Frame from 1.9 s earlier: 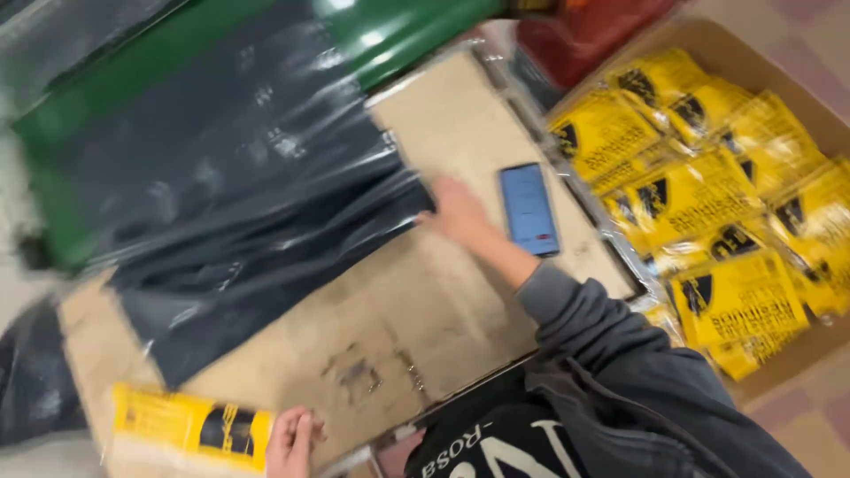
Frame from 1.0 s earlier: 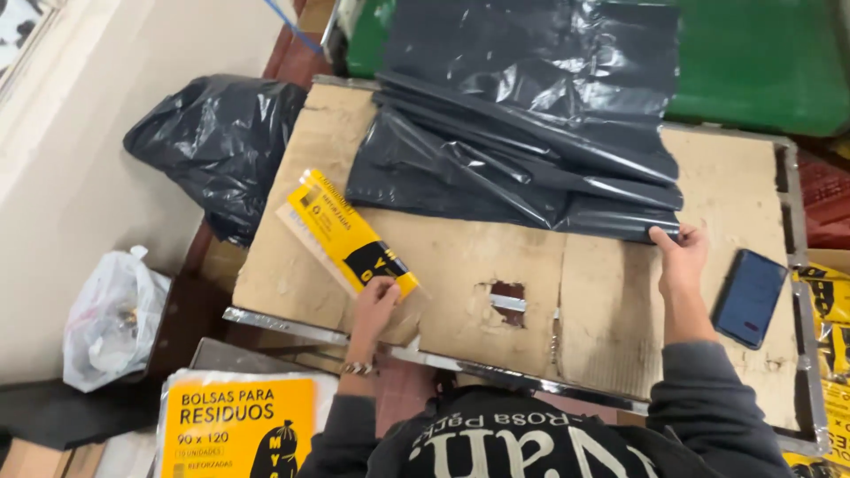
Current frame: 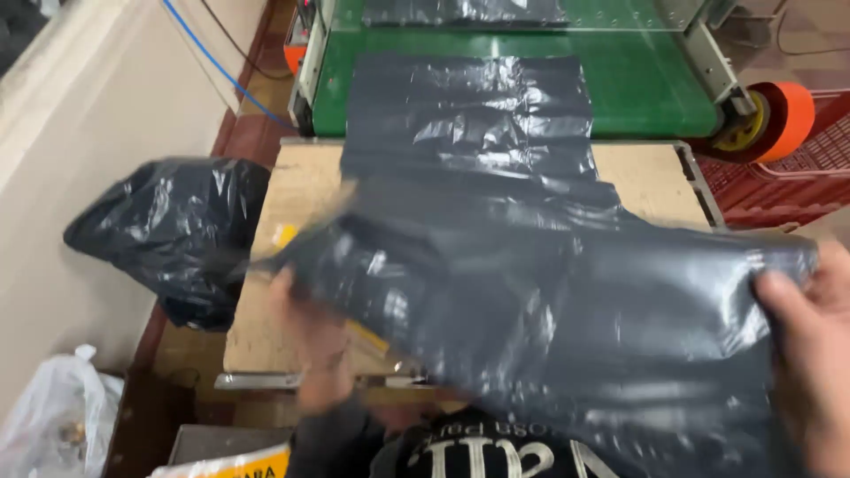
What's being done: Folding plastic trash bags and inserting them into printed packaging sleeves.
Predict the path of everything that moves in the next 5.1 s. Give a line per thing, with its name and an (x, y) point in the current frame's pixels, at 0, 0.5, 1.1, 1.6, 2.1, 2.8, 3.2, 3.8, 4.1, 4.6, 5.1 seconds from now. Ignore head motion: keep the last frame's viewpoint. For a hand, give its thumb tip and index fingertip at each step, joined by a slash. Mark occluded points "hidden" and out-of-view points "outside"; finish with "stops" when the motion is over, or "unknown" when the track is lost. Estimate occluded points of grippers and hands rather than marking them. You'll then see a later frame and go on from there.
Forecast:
stack of black trash bags: (505, 252) (451, 299) (471, 235) (470, 291) stops
stack of black trash bags: (465, 11) (465, 11) (465, 11) (465, 11) (465, 11) (465, 11) (465, 11) (484, 137) (482, 138) (516, 187) (483, 188)
left hand: (304, 256)/(317, 235) (301, 224)/(284, 246) (343, 152)/(329, 135) (327, 50)/(300, 36) (305, 19)/(277, 3) (430, 222)/(423, 215) (446, 339)/(443, 326) (449, 379)/(436, 367) (474, 347)/(465, 337) (460, 264)/(487, 267) (477, 279)/(480, 279)

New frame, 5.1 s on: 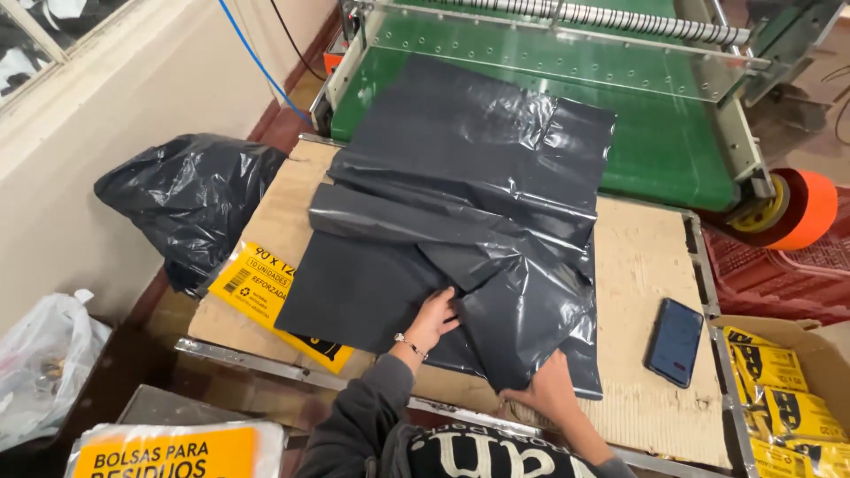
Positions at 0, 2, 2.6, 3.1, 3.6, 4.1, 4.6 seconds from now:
stack of black trash bags: (478, 199) (426, 447) (510, 312) (529, 202) (534, 172) (516, 195) (468, 185)
left hand: (452, 286)/(457, 287) outside (371, 269)/(354, 267) (485, 191)/(474, 170) (460, 235)/(457, 204) (343, 302)/(325, 309) (289, 343)/(264, 363)

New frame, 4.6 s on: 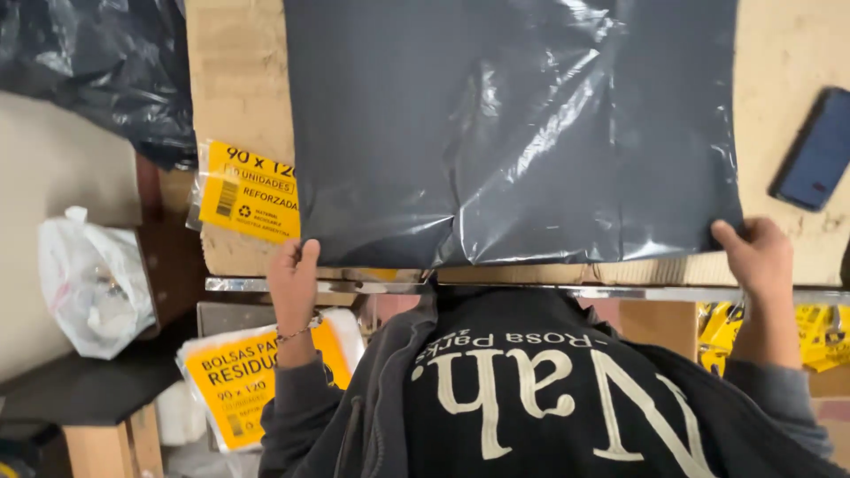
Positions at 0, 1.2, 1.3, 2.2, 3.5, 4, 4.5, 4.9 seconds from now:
stack of black trash bags: (511, 126) (522, 8) (522, 18) (522, 112) (526, 101) (547, 103) (560, 117) (631, 128)
left hand: (315, 241)/(297, 269) (482, 12)/outside (482, 10)/outside outside (370, 151)/(372, 130) (507, 104)/(503, 48) (421, 179)/(421, 158) (532, 222)/(517, 209)
right hand: (722, 223)/(734, 231) outside outside outside (675, 156)/(680, 111) (557, 92)/(589, 35) (541, 162)/(562, 116) (540, 231)/(543, 213)

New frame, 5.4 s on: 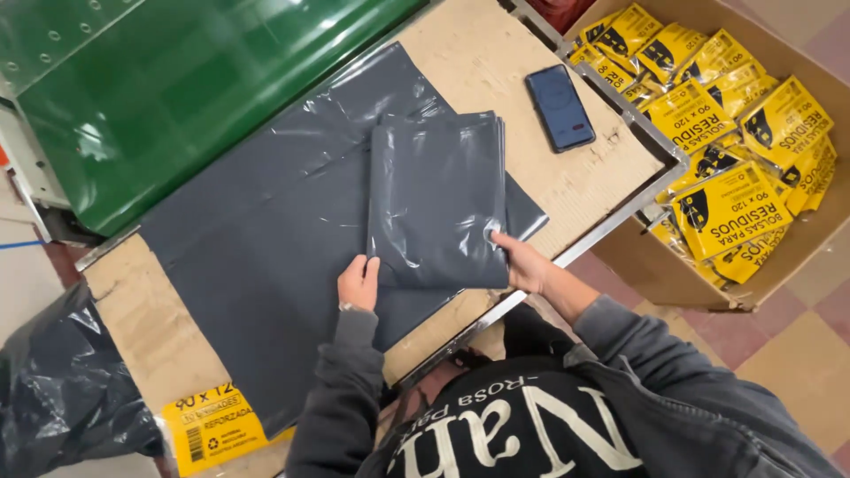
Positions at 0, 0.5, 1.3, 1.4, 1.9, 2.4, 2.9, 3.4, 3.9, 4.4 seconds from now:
stack of black trash bags: (438, 199) (426, 208) (426, 191) (398, 243) (357, 262) (357, 262) (349, 267) (354, 278) (372, 276) (405, 267)
yellow printed packaging sleeve: (215, 425) (215, 425) (215, 425) (215, 425) (215, 425) (215, 425) (202, 411) (202, 416) (201, 331) (199, 257)
left hand: (378, 257)/(370, 259) (371, 219)/(354, 232) (388, 174)/(378, 167) (349, 231)/(345, 227) (291, 429)/(280, 430) (301, 456)/(294, 459) (329, 392)/(320, 401) (280, 435)/(285, 432) unknown
right hand: (489, 232)/(478, 244) (548, 199)/(548, 190) (438, 172)/(429, 96) (405, 217)/(395, 176) (477, 200)/(473, 176) (565, 161)/(549, 142) (451, 203)/(479, 160) (460, 213)/(475, 210) (454, 251)/(454, 238) (461, 256)/(468, 248)

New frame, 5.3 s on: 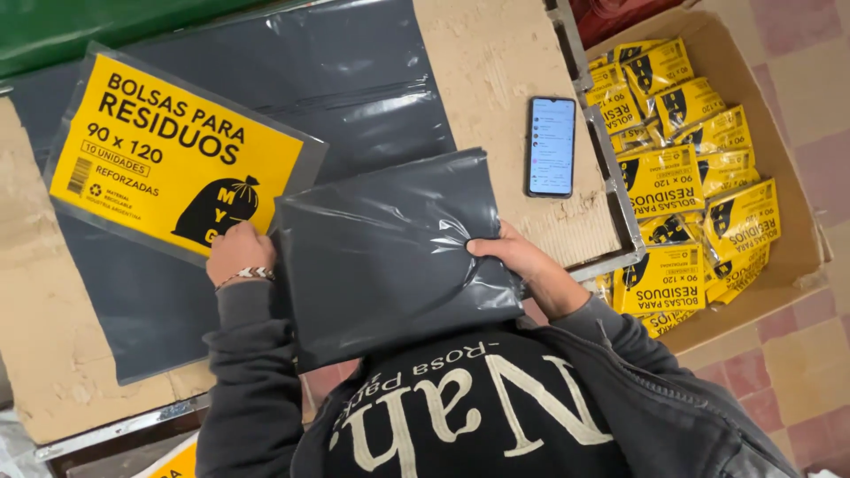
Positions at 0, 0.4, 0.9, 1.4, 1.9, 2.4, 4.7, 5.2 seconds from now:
stack of black trash bags: (398, 255) (383, 264) (350, 294) (340, 286) (257, 289) (312, 243) outside hidden
yellow printed packaging sleeve: (179, 157) (175, 164) (188, 181) (205, 171) (202, 133) (219, 72) (769, 163) (775, 25)
left hand: (260, 237)/(254, 244) (272, 241)/(249, 242) (258, 252)/(246, 265) (258, 255)/(240, 261) (224, 231)/(215, 239) (230, 201)/(220, 205) (416, 270)/(406, 287) (348, 286)/(363, 297)
right hand: (465, 250)/(459, 229) (451, 247)/(445, 226) (443, 247)/(436, 228) (445, 226)/(441, 207) (401, 286)/(406, 285) (265, 253)/(234, 224) (767, 177)/(786, 214) (725, 41)/(724, 51)

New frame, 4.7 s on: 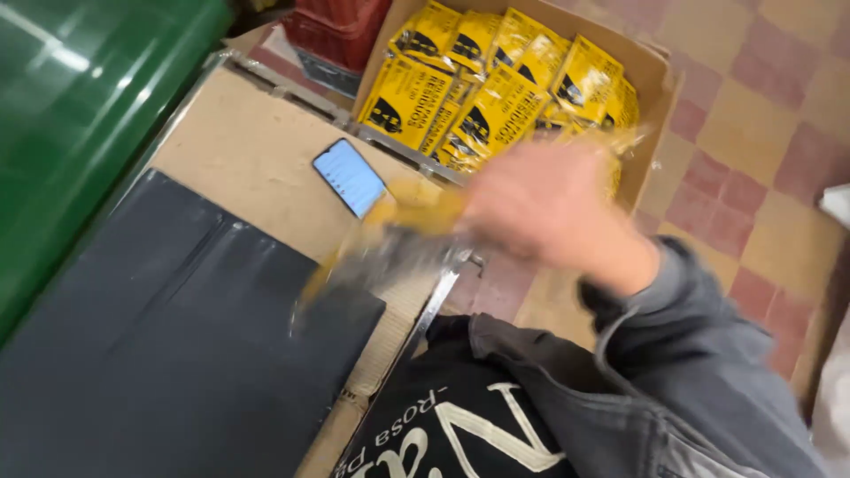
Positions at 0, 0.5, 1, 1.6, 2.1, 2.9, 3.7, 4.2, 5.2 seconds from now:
stack of black trash bags: (173, 352) (173, 352) (173, 352) (117, 428) (178, 409) (186, 413) (243, 382) (265, 363) (282, 351)
yellow printed packaging sleeve: (425, 219) (427, 25) (378, 59) hidden hidden hidden hidden hidden hidden
left hand: outside outside (259, 455)/(262, 453) (303, 423)/(308, 426) (186, 365)/(137, 364) (67, 407)/(108, 384) outside outside (281, 362)/(230, 344)
right hand: (470, 189)/(501, 211) (414, 50)/(421, 56) (265, 186)/(265, 177) (229, 278)/(196, 275) (148, 204)/(132, 193) (178, 203)/(163, 195) (362, 278)/(334, 268) (355, 270)/(345, 270) (256, 345)/(239, 304)

